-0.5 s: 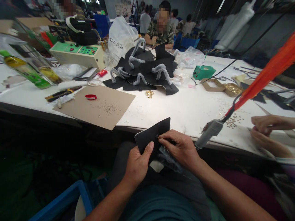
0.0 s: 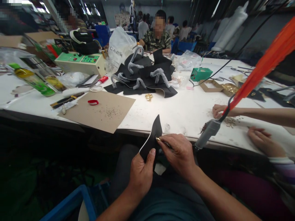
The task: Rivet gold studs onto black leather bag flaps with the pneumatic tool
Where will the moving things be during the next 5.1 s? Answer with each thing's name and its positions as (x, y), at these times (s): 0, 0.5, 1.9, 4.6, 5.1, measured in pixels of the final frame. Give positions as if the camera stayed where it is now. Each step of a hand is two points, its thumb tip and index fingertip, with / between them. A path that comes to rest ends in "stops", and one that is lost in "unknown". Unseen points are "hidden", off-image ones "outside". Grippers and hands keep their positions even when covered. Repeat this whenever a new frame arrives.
black leather bag flap with wrapped handle: (152, 141) (151, 145) (160, 150) (158, 153) (158, 153)
gold ring fitting: (158, 139) (152, 144) hidden hidden hidden
left hand: (155, 149)/(157, 145) (144, 173)/(150, 150) (157, 129)/(156, 124) (160, 132)/(160, 125) (161, 132)/(160, 125)
right hand: (160, 142)/(158, 141) (156, 160)/(153, 143) (161, 128)/(162, 131) (211, 138)/(215, 142) (209, 144)/(208, 144)

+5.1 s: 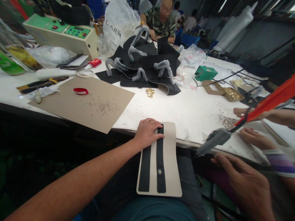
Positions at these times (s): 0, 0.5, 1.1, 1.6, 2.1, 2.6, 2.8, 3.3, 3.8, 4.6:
grey hanging pneumatic tool: (214, 141) (214, 141) (214, 141) (214, 141) (214, 141) (215, 138) (214, 122) (186, 110) (185, 111) (166, 110)
right hand: (219, 156)/(215, 154) (163, 131)/(161, 133) (162, 130)/(161, 131) (162, 129)/(162, 131) (184, 137)/(185, 134) (199, 137)/(201, 141) (194, 126)/(196, 123) (165, 111)/(169, 118) (162, 114)/(167, 118) (152, 118)/(158, 121)

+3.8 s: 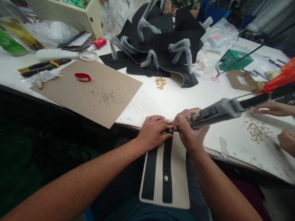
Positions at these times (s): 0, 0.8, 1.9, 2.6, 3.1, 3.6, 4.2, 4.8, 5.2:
black leather bag flap with wrapped handle: (165, 166) (167, 167) (167, 162) (171, 140) (192, 151) (169, 152) (164, 144) stops
grey hanging pneumatic tool: (212, 114) (184, 110) (223, 137) (226, 139) (229, 141) stops
gold ring fitting: hidden hidden hidden hidden (210, 106) (179, 114) (163, 119) (164, 119) (165, 119)
small metal stud: (171, 130) hidden (173, 129) (165, 141) hidden hidden hidden hidden hidden
left hand: (172, 136)/(172, 129) (169, 133)/(171, 123) (173, 134)/(175, 128) (177, 150)/(174, 136) (154, 151)/(179, 144) (165, 145)/(169, 140) (159, 143)/(164, 143) (157, 144)/(162, 145) (157, 144)/(161, 145)
right hand: (177, 115)/(182, 121) (162, 118)/(170, 122) (212, 144)/(230, 133) unknown

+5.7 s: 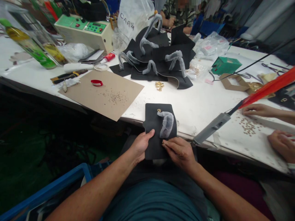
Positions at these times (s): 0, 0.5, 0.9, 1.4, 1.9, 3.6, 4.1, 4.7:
black leather bag flap with wrapped handle: (160, 131) (159, 136) (156, 142) (157, 141) (159, 139) (148, 49) stops
gold ring fitting: (159, 111) (159, 120) (158, 126) (168, 135) hidden hidden hidden hidden
bunch of gold ring fittings: (159, 86) (159, 86) (159, 86) (159, 86) (159, 86) (159, 86) (154, 86) (146, 102)
left hand: (155, 131)/(160, 132) (154, 139)/(158, 141) (156, 132)/(158, 130) (163, 136)/(165, 137) (169, 139)/(169, 141) (159, 120)/(160, 122) unknown
right hand: (165, 145)/(162, 143) (168, 127)/(167, 122) (159, 129)/(155, 126) (169, 139)/(168, 137) (172, 132)/(176, 135) (186, 85)/(186, 80) (149, 84)/(151, 82) (141, 102)/(143, 99)

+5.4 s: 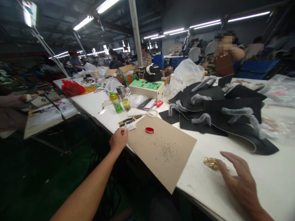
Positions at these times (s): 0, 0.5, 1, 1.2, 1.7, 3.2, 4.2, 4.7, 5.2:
small white-handled screwdriver: (125, 127) (190, 143) (225, 130) (220, 133) (176, 131) (159, 125) (197, 156) (196, 157) (202, 153)
gold ring fitting: hidden hidden (205, 156) (206, 159) hidden (152, 141) (180, 160) (179, 160) (176, 157)
left hand: (127, 129)/(126, 132) (190, 153)/(186, 154) (213, 160)/(207, 156) (211, 159)/(207, 158) (174, 152)/(173, 150) (153, 140)/(151, 139) (183, 164)/(175, 151) (182, 164)/(174, 151) (178, 160)/(175, 148)
right hand: (216, 160)/(218, 151) (191, 156)/(185, 148) (229, 128)/(224, 128) (223, 130)/(219, 130) (175, 132)/(173, 129) (157, 123)/(160, 126) (194, 154)/(195, 157) (193, 155)/(194, 158) (202, 149)/(202, 154)

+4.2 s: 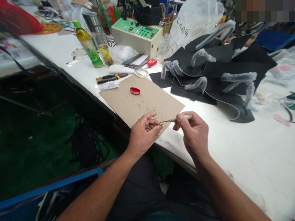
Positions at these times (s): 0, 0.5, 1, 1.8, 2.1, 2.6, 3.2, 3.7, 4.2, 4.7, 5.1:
small white-handled screwdriver: (180, 118) (178, 119) (187, 116) (223, 105) (218, 105) (191, 118) (189, 119) (196, 117) (222, 110) (217, 110) (203, 114)
gold ring fitting: (160, 124) (160, 124) (158, 122) (149, 112) stops
gold ring fitting: hidden hidden hidden hidden (185, 119) (170, 124) (171, 126) (172, 122) (162, 115) stops
gold ring fitting: hidden hidden hidden hidden hidden hidden hidden hidden hidden (190, 121) (182, 119)
left hand: (162, 126)/(157, 114) (161, 126)/(156, 114) (159, 122)/(157, 111) (194, 120)/(193, 121) (190, 119)/(189, 118) (174, 127)/(171, 120) (175, 127)/(171, 125) (173, 124)/(172, 122) (187, 126)/(189, 122) (193, 122)/(191, 122) (184, 120)/(181, 118)
right hand: (178, 115)/(177, 119) (176, 116)/(176, 120) (188, 111)/(186, 116) (228, 102)/(223, 103) (220, 103)/(216, 103) (188, 115)/(187, 118) (185, 117)/(186, 120) (195, 112)/(194, 117) (229, 104)/(225, 110) (222, 105)/(218, 109) (202, 110)/(199, 114)

